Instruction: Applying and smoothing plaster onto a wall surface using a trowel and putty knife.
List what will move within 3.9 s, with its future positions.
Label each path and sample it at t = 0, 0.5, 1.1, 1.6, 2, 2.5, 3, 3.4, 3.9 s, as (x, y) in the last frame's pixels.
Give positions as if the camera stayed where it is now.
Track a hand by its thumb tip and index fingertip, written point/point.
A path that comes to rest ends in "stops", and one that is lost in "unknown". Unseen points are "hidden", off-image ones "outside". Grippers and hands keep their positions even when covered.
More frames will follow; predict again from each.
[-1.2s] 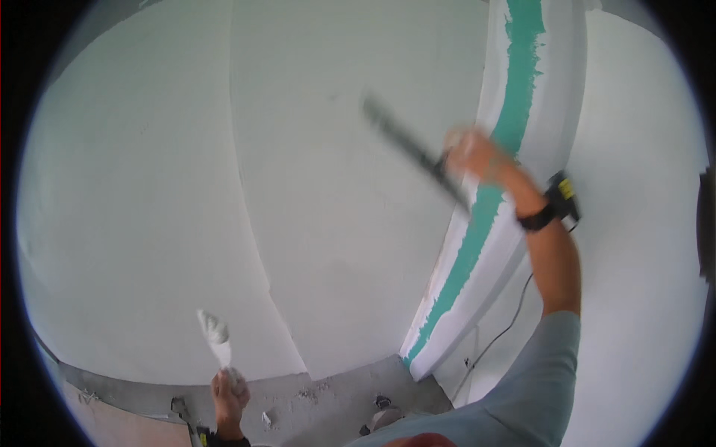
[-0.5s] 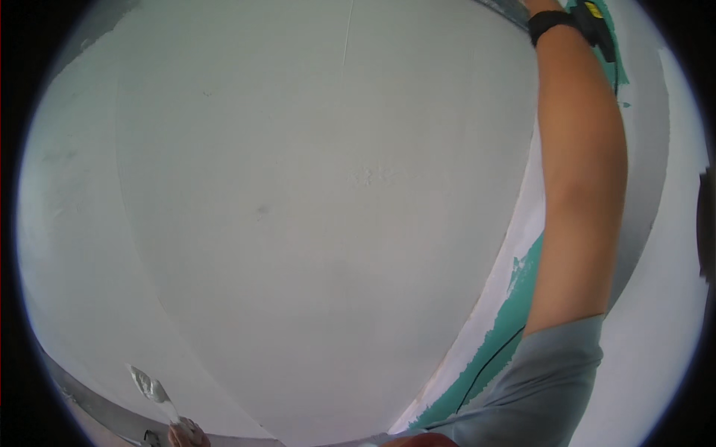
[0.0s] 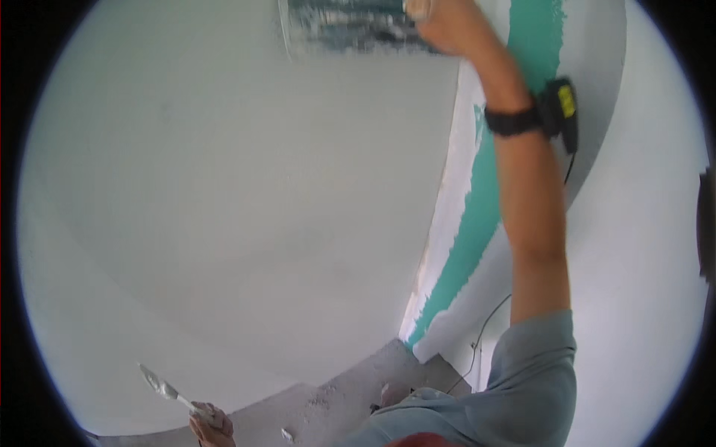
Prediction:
rectangular steel trowel with wooden handle: (364, 27) (388, 247) (463, 220) outside outside (363, 305) (382, 324) (395, 340) (387, 314)
plaster-covered putty knife: (168, 390) (190, 420) (387, 336) (246, 360) (235, 376) (236, 421) (311, 411) (347, 339) (243, 415)
left hand: (191, 413)/(207, 422) (208, 446)/outside (371, 380)/(384, 380) (257, 403)/(285, 402) (253, 405)/(277, 402) (259, 445)/(278, 444) (316, 433)/(326, 425) (330, 376)/(348, 375) (267, 441)/(289, 439)
right hand: (409, 20)/(412, 16) (397, 248)/(404, 245) (462, 232)/(425, 243) outside outside (367, 313)/(370, 312) (391, 316)/(387, 315) (400, 330)/(398, 329) (390, 319)/(392, 315)

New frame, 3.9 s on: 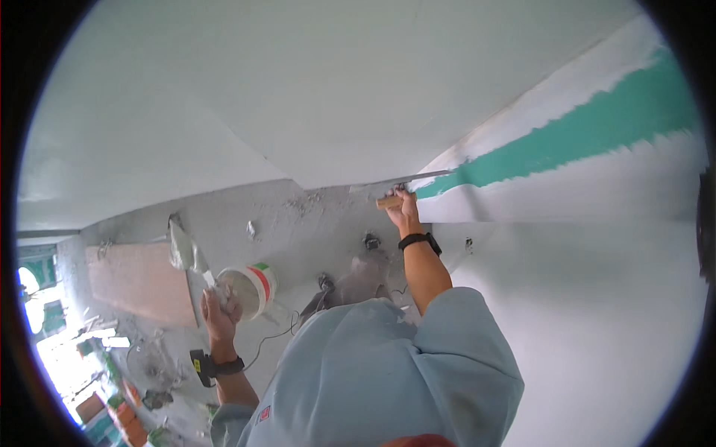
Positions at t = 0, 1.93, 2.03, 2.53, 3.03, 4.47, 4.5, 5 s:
rectangular steel trowel with wooden handle: (397, 183) (625, 72) hidden hidden hidden (590, 152) (561, 182) (501, 265)
plaster-covered putty knife: (190, 253) (121, 244) (121, 236) (119, 254) (120, 236) (537, 110) (507, 140) (466, 257)
left hand: (202, 288)/(224, 288) (148, 288)/(177, 284) (146, 282)/(173, 279) (153, 280)/(174, 288) (151, 264)/(172, 271) (527, 203)/(510, 214) (501, 212)/(488, 219) (445, 287)/(467, 269)
right hand: (396, 191)/(401, 188) (653, 93)/(649, 89) unknown

